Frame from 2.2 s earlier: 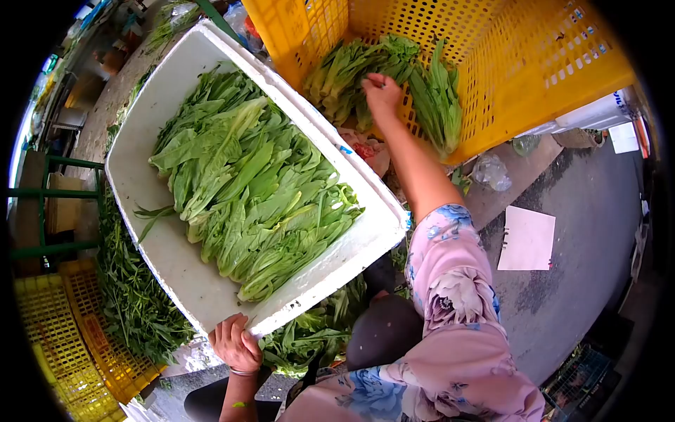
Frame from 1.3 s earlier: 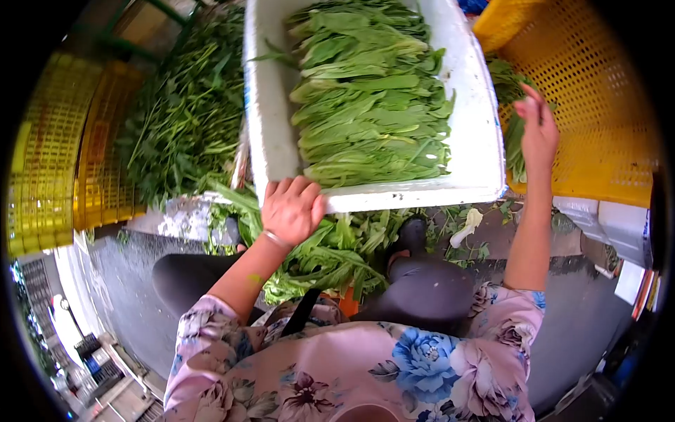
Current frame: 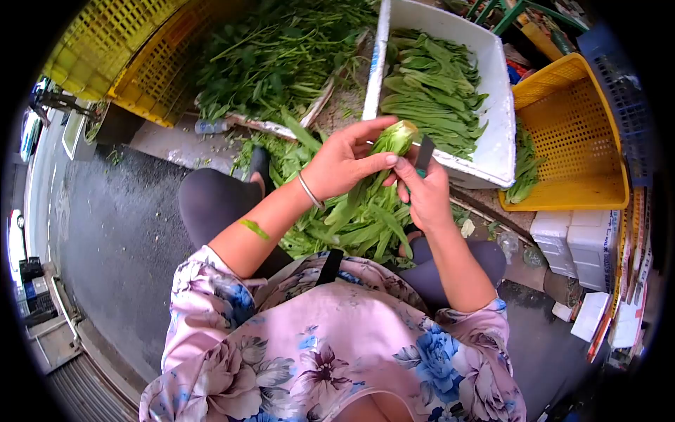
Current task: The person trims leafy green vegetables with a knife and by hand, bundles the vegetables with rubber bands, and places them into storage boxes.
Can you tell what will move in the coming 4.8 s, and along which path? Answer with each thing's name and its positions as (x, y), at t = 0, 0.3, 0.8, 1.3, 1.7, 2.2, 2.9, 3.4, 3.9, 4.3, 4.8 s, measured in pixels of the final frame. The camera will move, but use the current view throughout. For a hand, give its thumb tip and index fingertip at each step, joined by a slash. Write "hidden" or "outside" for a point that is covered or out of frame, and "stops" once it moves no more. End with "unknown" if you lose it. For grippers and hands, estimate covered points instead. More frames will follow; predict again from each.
small green-handled knife: (423, 158) (362, 167) (355, 164) (365, 177) (383, 163) (387, 165) (368, 167) (377, 164) (414, 158) (420, 117) (448, 97)
bunch of long-leaf lettuce: (378, 160) (329, 173) (330, 169) (323, 169) (316, 148) (309, 151) (299, 159) (310, 143) (282, 135) (290, 126) (293, 125)
left hand: (391, 158)/(391, 119) (340, 181)/(341, 156) (338, 181)/(337, 162) (329, 184)/(328, 161) (337, 184)/(331, 170) (339, 161)/(343, 156) (318, 155)/(329, 146) (336, 162)/(339, 161) (313, 147)/(316, 143) (308, 151)/(317, 134) (319, 151)/(322, 143)
right hand: (403, 156)/(398, 144) (368, 173)/(364, 155) (357, 168)/(352, 160) (351, 175)/(362, 168) (364, 160)/(362, 161) (372, 156)/(371, 158) (354, 169)/(351, 173) (356, 164)/(360, 160) (396, 158)/(398, 157) (404, 121)/(406, 118) (428, 96)/(433, 91)

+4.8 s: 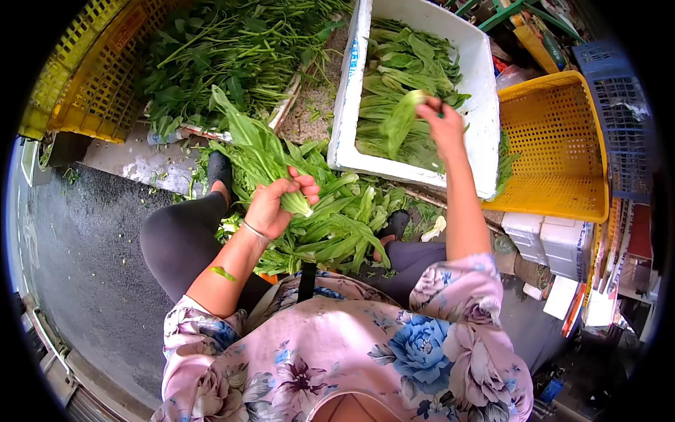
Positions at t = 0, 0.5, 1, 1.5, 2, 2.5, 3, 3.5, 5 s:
small green-handled knife: (440, 112) (349, 194) (295, 186) (290, 199) (310, 194) (325, 191) (316, 197) (316, 193) (309, 198)
bunch of long-leaf lettuce: (262, 153) (241, 164) (212, 172) (205, 174) (208, 166) (220, 159) (228, 148) (238, 148) (234, 159)
long-leaf lettuce head: (403, 119) (272, 155) (241, 155) (232, 158) (243, 160) (253, 158) (266, 143) hidden hidden
left hand: (295, 184)/(297, 172) (269, 162)/(284, 161) (245, 158)/(254, 158) (243, 161)/(245, 158) (254, 166)/(233, 154) (259, 174)/(233, 155) (267, 177)/(259, 158) (273, 184)/(268, 165) (275, 188)/(267, 169)
right hand: (418, 110)/(422, 102) (321, 193)/(324, 175) (290, 176)/(294, 152) (287, 174)/(280, 170) (296, 186)/(302, 172) (308, 186)/(304, 186) (301, 186)/(292, 186) (293, 187)/(296, 182) (293, 186)/(293, 184)

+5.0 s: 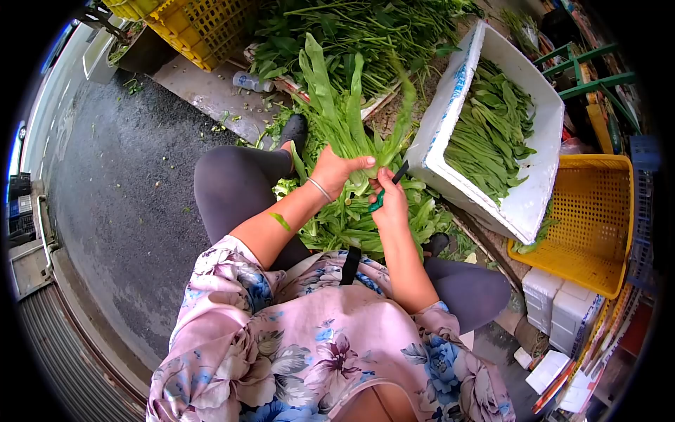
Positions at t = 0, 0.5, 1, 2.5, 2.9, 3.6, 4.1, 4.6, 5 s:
small green-handled knife: (391, 185) (380, 204) hidden (447, 184) (409, 188) hidden hidden (387, 194) (380, 196)
bunch of long-leaf lettuce: (343, 121) (365, 123) (372, 126) (356, 140) (324, 131) (327, 131) (337, 135) (344, 127) (342, 122)
long-leaf lettuce head: hidden hidden hidden (392, 143) (355, 129) (352, 137) (366, 125) hidden hidden
left hand: (372, 162)/(368, 144) (382, 175)/(378, 158) (378, 178)/(376, 162) (370, 144)/(393, 140) (344, 121)/(357, 123) (354, 136)/(355, 138) (365, 153)/(364, 150) (369, 161)/(370, 156) (367, 163)/(363, 152)
right hand: (382, 168)/(380, 167) (372, 198)/(373, 201) (418, 146)/(421, 126) (444, 165)/(444, 160) (422, 177)/(414, 157) (391, 191)/(405, 184) (394, 183)/(391, 179) (380, 180)/(375, 180) (375, 178)/(370, 183)

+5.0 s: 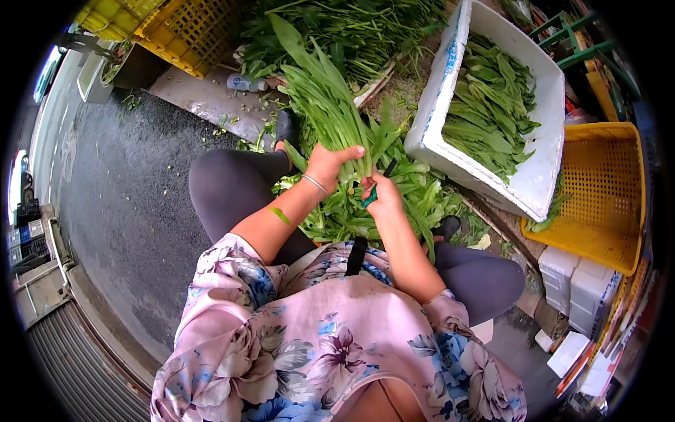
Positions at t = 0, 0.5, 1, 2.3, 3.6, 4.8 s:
small green-handled knife: (381, 181) (384, 189) hidden hidden (396, 171) (393, 168)
bunch of long-leaf lettuce: (332, 111) (346, 106) (329, 107) (361, 108) (300, 109) (325, 100)
long-leaf lettuce head: hidden hidden hidden (496, 100) (362, 133) (359, 98)
left hand: (361, 149)/(358, 138) (371, 155)/(360, 137) (354, 136)/(354, 127) (372, 132)/(379, 129) (321, 119)/(328, 115) (341, 146)/(360, 135)
right hand: (373, 163)/(370, 169) (372, 181)/(367, 188) (375, 211)/(379, 212) (510, 119)/(520, 112) (406, 154)/(394, 159) (383, 152)/(374, 151)

